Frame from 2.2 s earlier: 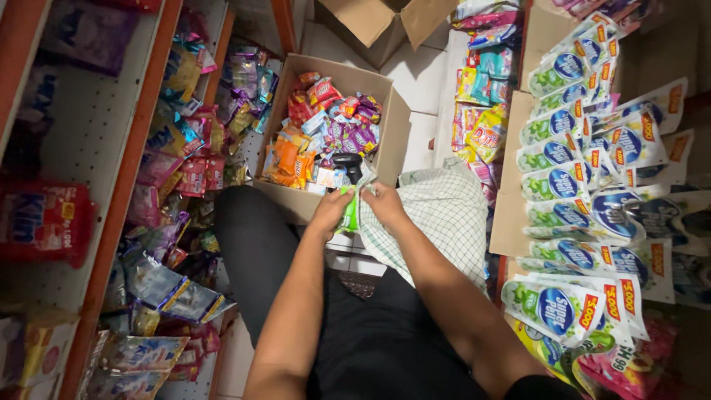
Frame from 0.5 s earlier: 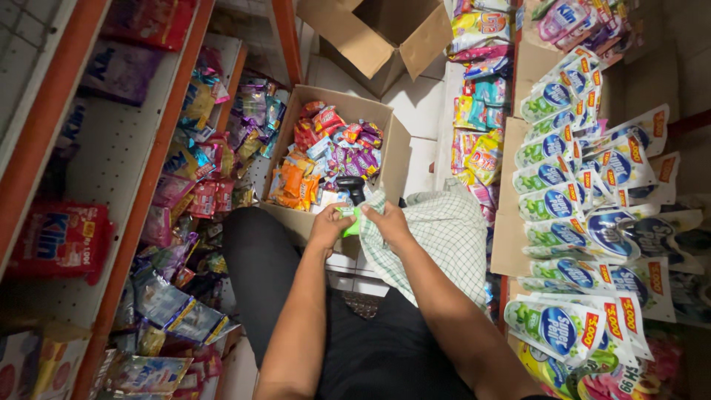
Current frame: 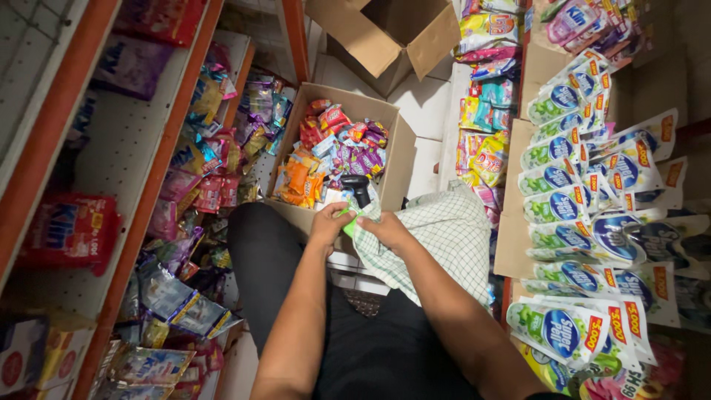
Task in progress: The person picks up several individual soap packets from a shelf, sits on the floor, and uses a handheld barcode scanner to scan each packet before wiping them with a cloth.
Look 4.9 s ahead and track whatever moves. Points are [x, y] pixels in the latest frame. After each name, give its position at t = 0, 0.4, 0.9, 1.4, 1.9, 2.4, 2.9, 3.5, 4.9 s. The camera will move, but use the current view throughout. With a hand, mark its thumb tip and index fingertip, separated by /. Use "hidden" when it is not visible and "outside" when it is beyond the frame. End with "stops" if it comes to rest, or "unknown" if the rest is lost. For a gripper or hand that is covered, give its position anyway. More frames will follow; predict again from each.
left hand: [353, 215]/[349, 206] [355, 212]/[355, 210] [356, 212]/[359, 211] [363, 214]/[366, 210] [348, 205]/[353, 202] [343, 204]/[351, 205] [343, 202]/[355, 205] [337, 202]/[352, 204] [331, 201]/[352, 210]
right hand: [360, 220]/[360, 220] [372, 205]/[372, 211] [369, 206]/[367, 210] [378, 200]/[376, 206] [359, 219]/[360, 199] [348, 227]/[351, 201] [345, 224]/[352, 200] [346, 227]/[351, 205] [345, 246]/[346, 245]

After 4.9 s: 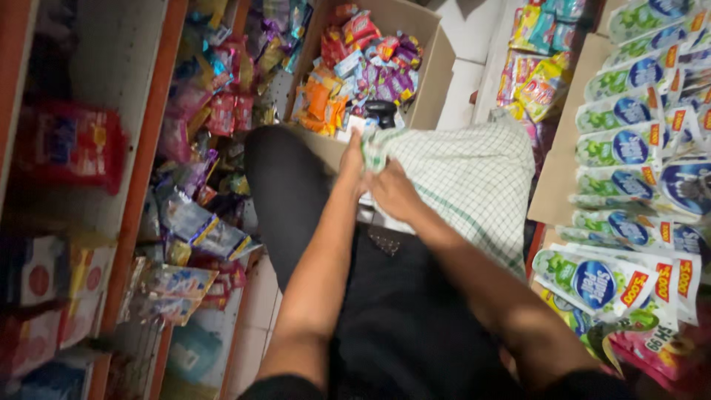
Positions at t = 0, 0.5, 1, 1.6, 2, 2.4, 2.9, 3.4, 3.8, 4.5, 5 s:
green soap packet: hidden hidden hidden [367, 153] [370, 155] [370, 144] [371, 134] [387, 158] [387, 161] [373, 155] [356, 139]
left hand: [355, 128]/[377, 139] [347, 131]/[373, 136] [356, 129]/[374, 134] [372, 132]/[378, 137] [372, 131]/[373, 133] [370, 137]/[366, 142] [368, 136]/[377, 136] [390, 144]/[393, 136] [389, 141]/[390, 139] [370, 137]/[374, 135] [337, 125]/[343, 121]
right hand: [369, 179]/[369, 177] [360, 179]/[364, 155] [367, 157]/[369, 140] [381, 149]/[383, 152] [385, 141]/[388, 158] [374, 157]/[385, 153] [374, 151]/[375, 133] [395, 137]/[390, 137] [395, 137]/[395, 134] [377, 147]/[380, 154] [379, 153]/[381, 158]

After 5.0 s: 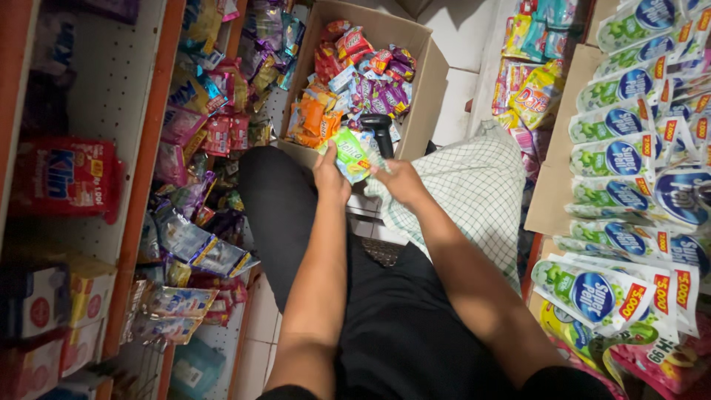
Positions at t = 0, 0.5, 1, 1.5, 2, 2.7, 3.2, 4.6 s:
green soap packet: [350, 156] [359, 157] [368, 159] [377, 162] [363, 159] [350, 152] [369, 164] hidden
left hand: [330, 143]/[337, 138] [357, 148]/[370, 150] [362, 148]/[375, 150] [361, 147]/[374, 150] [342, 145]/[352, 144] [353, 148]/[362, 147] [352, 147]/[365, 144] [360, 149]/[375, 152]
right hand: [372, 170]/[376, 174] [364, 170]/[366, 148] [365, 170]/[366, 148] [394, 149]/[390, 162] [363, 177]/[378, 174] [364, 171]/[365, 154] [384, 155]/[389, 164] [366, 170]/[375, 148]

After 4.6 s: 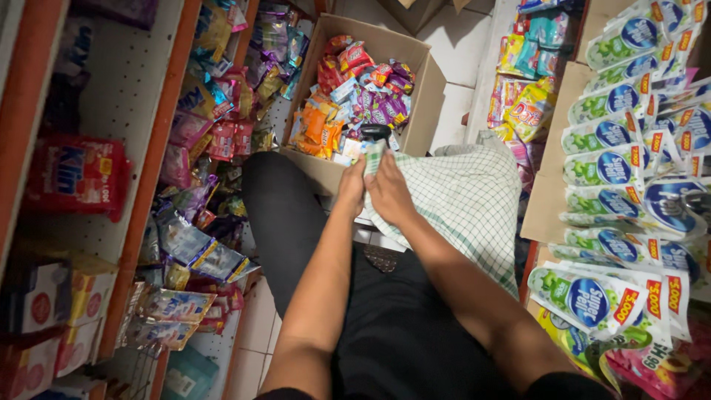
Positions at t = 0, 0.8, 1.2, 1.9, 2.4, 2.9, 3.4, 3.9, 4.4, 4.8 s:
green soap packet: hidden [358, 166] [351, 163] [361, 163] [360, 158] [354, 162] [366, 163] [375, 163] [379, 161] [350, 153]
left hand: [360, 156]/[375, 160] [346, 149]/[373, 147] [342, 147]/[363, 145] [347, 152]/[357, 146] [351, 152]/[365, 146] [334, 151]/[347, 145] [349, 152]/[366, 146] [357, 151]/[373, 152] [354, 153]/[370, 151] [347, 157]/[357, 150]
right hand: [367, 176]/[375, 155] [362, 179]/[375, 153] [357, 188]/[367, 157] [385, 166]/[383, 158] [366, 175]/[381, 153] [383, 167]/[384, 162] [377, 166]/[384, 163] [390, 158]/[392, 163] [409, 151]/[405, 151] [358, 183]/[359, 170]

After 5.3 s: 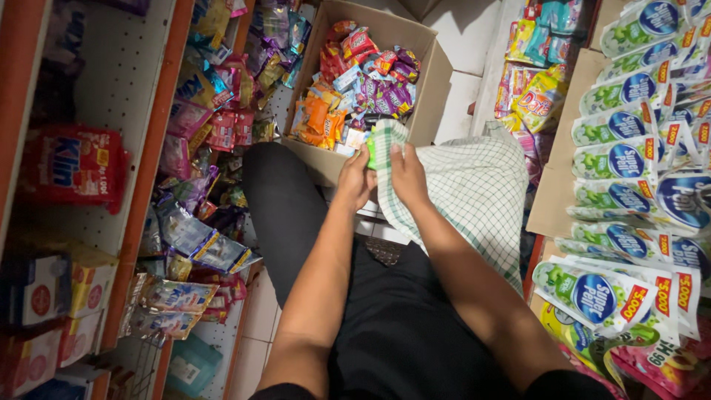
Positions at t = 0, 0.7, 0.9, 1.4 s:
green soap packet: [372, 153] [379, 150] [376, 152] [380, 173]
left hand: [364, 148]/[380, 149] [360, 144]/[379, 144] [360, 145]/[373, 144] [377, 155]/[389, 155]
right hand: [394, 147]/[396, 144] [410, 144]/[404, 145] [403, 151]/[404, 139] [385, 154]/[390, 138]

